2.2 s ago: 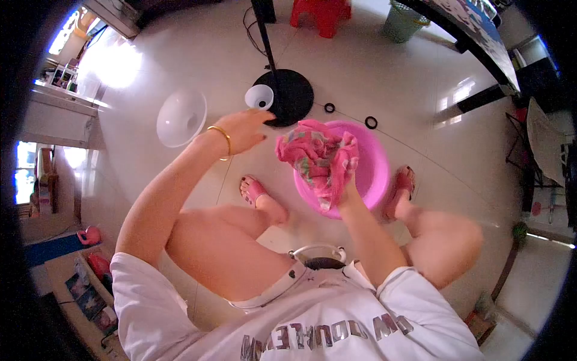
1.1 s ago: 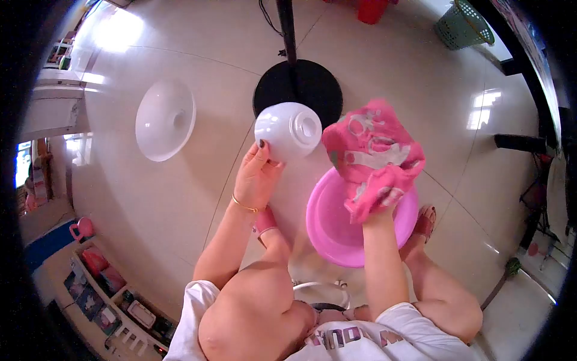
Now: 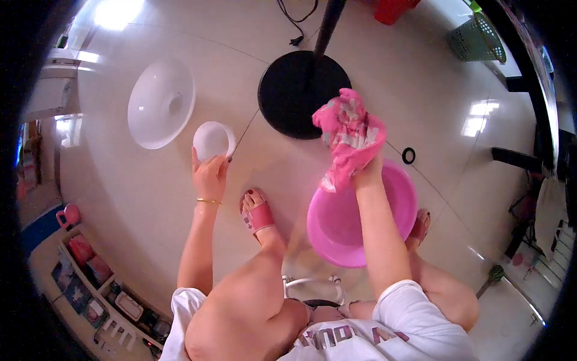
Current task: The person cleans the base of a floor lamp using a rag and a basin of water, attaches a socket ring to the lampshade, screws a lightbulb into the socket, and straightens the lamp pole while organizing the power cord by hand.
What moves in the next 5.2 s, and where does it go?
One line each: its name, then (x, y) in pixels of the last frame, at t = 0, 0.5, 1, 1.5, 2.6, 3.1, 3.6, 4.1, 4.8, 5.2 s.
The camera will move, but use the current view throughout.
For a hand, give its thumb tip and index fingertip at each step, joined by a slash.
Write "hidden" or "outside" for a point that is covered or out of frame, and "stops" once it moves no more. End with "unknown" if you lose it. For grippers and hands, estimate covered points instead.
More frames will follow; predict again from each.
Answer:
pink patterned rag: (349, 135) (345, 91) (326, 97) (273, 108) (281, 84) (273, 84) (292, 131) (342, 123) (330, 61) (331, 74)
left hand: (223, 162)/(225, 160) (221, 158)/(214, 137) (271, 150)/(269, 119) (276, 152)/(266, 123) (301, 93)/(309, 62) (277, 84)/(270, 64) (296, 145)/(288, 125) (326, 137)/(338, 108) (339, 34)/(336, 43) (328, 25)/(323, 46)
right hand: (378, 123)/(358, 110) (356, 74)/(345, 68) (299, 109)/(319, 89) (287, 132)/(278, 108) (300, 32)/(317, 50) (299, 25)/(316, 44) (301, 45)/(313, 34) (370, 117)/(354, 111) (309, 81)/(293, 80) (312, 86)/(306, 72)

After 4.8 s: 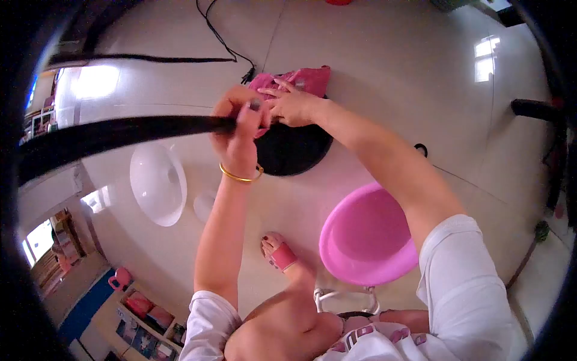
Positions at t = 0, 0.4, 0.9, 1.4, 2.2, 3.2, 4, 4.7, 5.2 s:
pink patterned rag: (293, 86) (298, 103) (308, 149) (291, 91) (303, 164) (261, 207) (265, 85) (230, 151) (269, 180)
left hand: (246, 105)/(253, 111) (234, 92)/(244, 120) (231, 97)/(240, 126) (231, 118)/(232, 138) (234, 101)/(241, 128) (246, 196)/(265, 181) (290, 99)/(286, 78) (252, 163)/(227, 156) (287, 188)/(267, 178)
right hand: (278, 120)/(262, 124) (282, 126)/(270, 114) (292, 174)/(294, 147) (286, 94)/(287, 72) (283, 182)/(309, 159) (273, 205)/(258, 181) (289, 182)/(267, 151) (286, 185)/(268, 151) (296, 176)/(274, 151)

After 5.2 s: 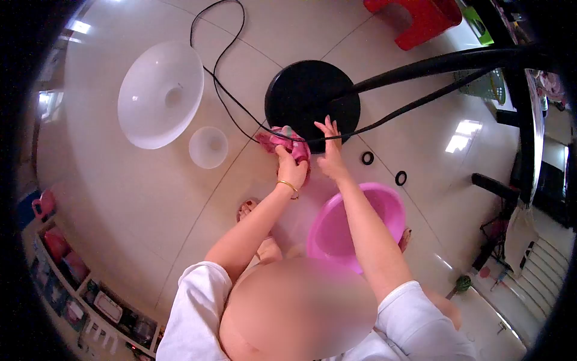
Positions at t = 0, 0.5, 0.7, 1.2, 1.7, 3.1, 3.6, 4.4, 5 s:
pink patterned rag: (287, 146) (322, 91) (316, 92) (309, 149) (386, 214) (405, 276) (407, 268) (347, 235) (348, 229)
left hand: (302, 160)/(284, 144) (309, 111)/(318, 94) (307, 117)/(313, 104) (313, 156)/(319, 147) (412, 278)/(425, 244) (418, 333)/(424, 322) (392, 302)/(392, 290) (333, 251)/(343, 233) (348, 219)/(360, 208)
right hand: (319, 153)/(316, 122) (321, 155)/(318, 123) (318, 154)/(317, 124) (324, 153)/(329, 142) (440, 278)/(440, 243) (450, 324)/(453, 310) (470, 314)/(459, 301) (381, 260)/(396, 248) (400, 235)/(411, 229)

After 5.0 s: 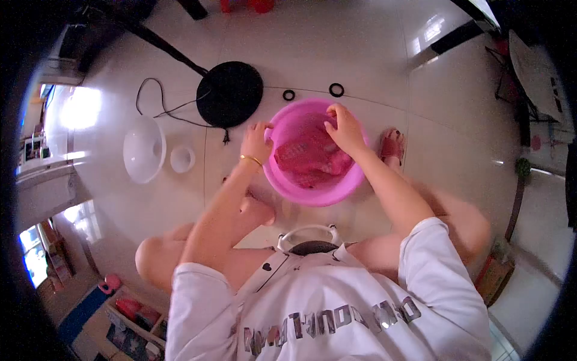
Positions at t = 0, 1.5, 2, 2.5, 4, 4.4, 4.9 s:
small white lampshade: (182, 159) (187, 162) (174, 132) (211, 98) hidden hidden hidden
black socket ring: (288, 95) (274, 95) (208, 123) (210, 142) hidden hidden hidden
left hand: (266, 139)/(269, 126) (194, 168)/(201, 166) (166, 150)/(165, 133) (166, 184)/(184, 102) unknown
right hand: (327, 123)/(331, 111) (271, 102)/(273, 87) (208, 138)/(206, 112) (210, 196)/(228, 70) unknown

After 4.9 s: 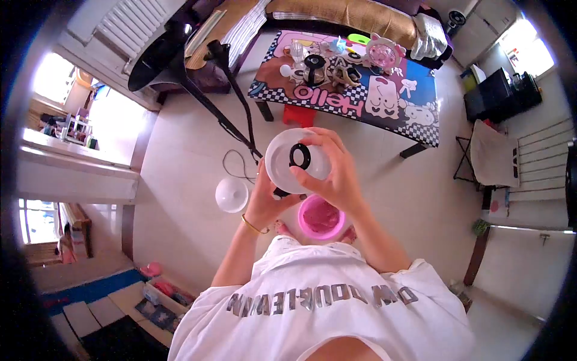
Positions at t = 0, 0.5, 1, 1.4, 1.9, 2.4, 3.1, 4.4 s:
small white lampshade: (296, 161) (293, 113) (371, 54) (362, 40) (260, 9) (209, 20) (204, 34) (206, 46)
black socket ring: (299, 157) (297, 101) (382, 42) (372, 28) outside (208, 6) (201, 19) (210, 31)
left hand: (302, 199)/(279, 151) (309, 148)/(270, 101) (398, 80)/(351, 47) (388, 63)/(341, 33) (299, 17)/(234, 18) (242, 19)/(183, 32) (237, 27)/(183, 49) (240, 33)/(188, 60)
right hand: (296, 170)/(306, 142) (297, 115)/(305, 87) (387, 54)/(380, 33) (380, 40)/(369, 19) outside (217, 8)/(203, 2) (210, 18)/(194, 19) (219, 27)/(203, 33)

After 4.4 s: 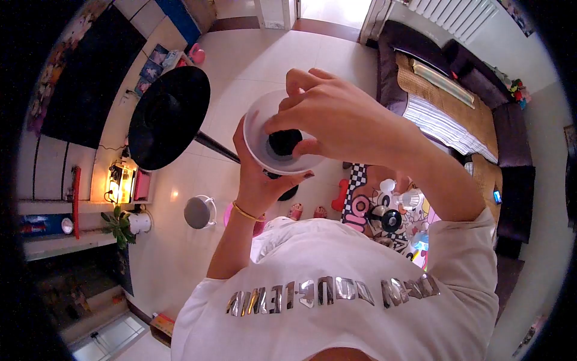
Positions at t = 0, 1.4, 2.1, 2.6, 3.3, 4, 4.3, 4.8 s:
black socket ring: (285, 140) (281, 145) (283, 146) (280, 150) stops
right hand: (305, 149)/(271, 134) (307, 124)/(280, 124) (303, 148)/(275, 136) (297, 149)/(276, 143) (299, 147)/(274, 144) (299, 154)/(286, 131) (279, 135)/(305, 121) (273, 138)/(290, 129)

